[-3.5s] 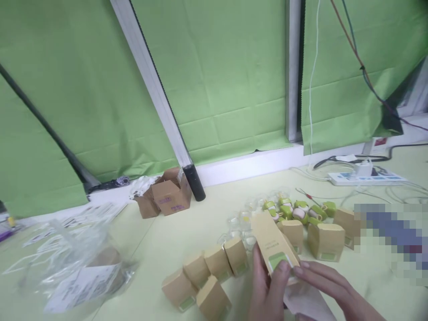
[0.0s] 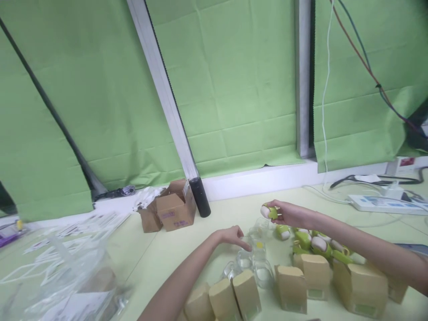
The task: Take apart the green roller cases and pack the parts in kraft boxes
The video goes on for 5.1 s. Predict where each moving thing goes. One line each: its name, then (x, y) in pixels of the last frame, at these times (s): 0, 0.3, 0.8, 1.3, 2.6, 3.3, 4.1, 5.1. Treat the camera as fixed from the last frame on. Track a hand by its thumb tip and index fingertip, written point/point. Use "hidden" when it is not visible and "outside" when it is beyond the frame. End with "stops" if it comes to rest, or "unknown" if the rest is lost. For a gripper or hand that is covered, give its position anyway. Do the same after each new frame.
kraft box with green label: outside outside hidden hidden outside outside outside (226, 234)
green and white roller: (270, 212) (263, 213) (264, 204) (268, 217) (316, 307) hidden hidden hidden
clear plastic roller cover: hidden (241, 229) (259, 218) (264, 230) outside hidden hidden hidden
left hand: (247, 236)/(245, 236) (246, 225)/(247, 223) (257, 209)/(268, 212) (259, 209)/(274, 215) outside outside outside (229, 229)/(226, 223)
right hand: (265, 206)/(266, 209) (261, 207)/(260, 209) (264, 209)/(257, 195) (276, 228)/(256, 208) outside/(305, 288) outside outside unknown

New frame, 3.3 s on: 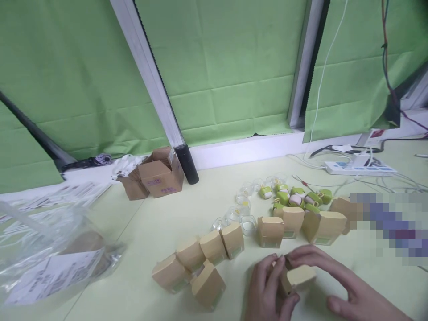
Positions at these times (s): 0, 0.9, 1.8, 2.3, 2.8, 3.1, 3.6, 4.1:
kraft box with green label: (294, 279) (291, 279) (212, 197) stops
green and white roller: (265, 192) (265, 192) (265, 192) (265, 192) (262, 189) (262, 176) (285, 227) (291, 261)
clear plastic roller cover: hidden hidden hidden hidden hidden (240, 184) (277, 265) (287, 276)
left hand: (294, 298)/(281, 260) (290, 306)/(274, 258) (215, 193)/(212, 188) unknown
right hand: (315, 294)/(293, 268) (288, 257)/(282, 263) unknown

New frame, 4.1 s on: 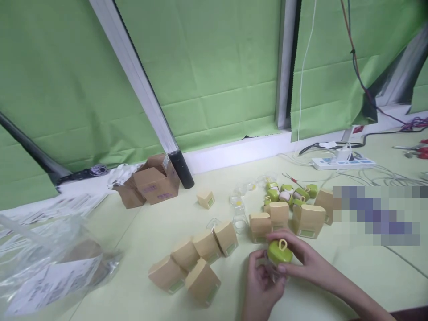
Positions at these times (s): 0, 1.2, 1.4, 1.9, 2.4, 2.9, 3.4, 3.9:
kraft box with green label: (203, 283) (203, 283) (203, 283) (252, 299) (283, 309) (285, 292) (278, 283) (280, 284)
green and white roller: (280, 253) (287, 274) (288, 275) (283, 260) (285, 276) (285, 280) hidden hidden
clear plastic roller cover: (275, 267) (283, 284) (284, 284) (273, 266) (277, 287) hidden hidden hidden
left hand: (285, 275)/(269, 256) (292, 294)/(278, 260) (271, 307)/(244, 270) (255, 311)/(241, 285) (285, 306)/(265, 271) (284, 311)/(279, 265) (287, 309)/(260, 266) (292, 311)/(268, 263)
right hand: (278, 266)/(267, 238) (295, 291)/(275, 267) (294, 292)/(276, 270) (286, 274)/(274, 247) (295, 297)/(275, 261) (301, 281)/(280, 258) (280, 266)/(271, 263) (279, 266)/(272, 268)

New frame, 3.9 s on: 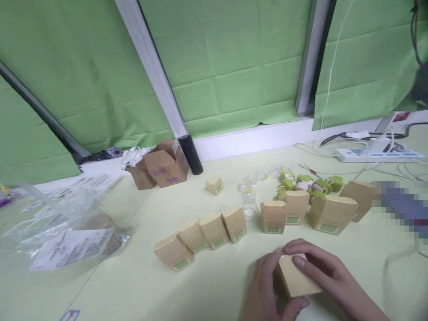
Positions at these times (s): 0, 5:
kraft box with green label: (297, 276) (202, 192)
right hand: (294, 257)/(284, 258) (254, 173)/(252, 170)

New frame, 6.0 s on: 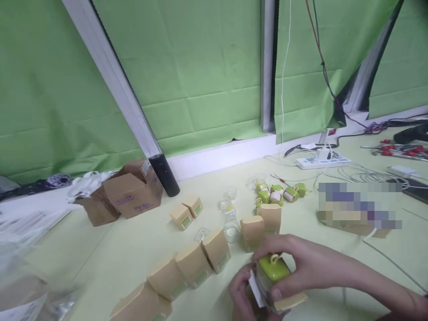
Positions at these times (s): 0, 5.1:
kraft box with green label: (276, 299) (169, 233)
right hand: (275, 297)/(254, 261) (227, 185)/(226, 183)

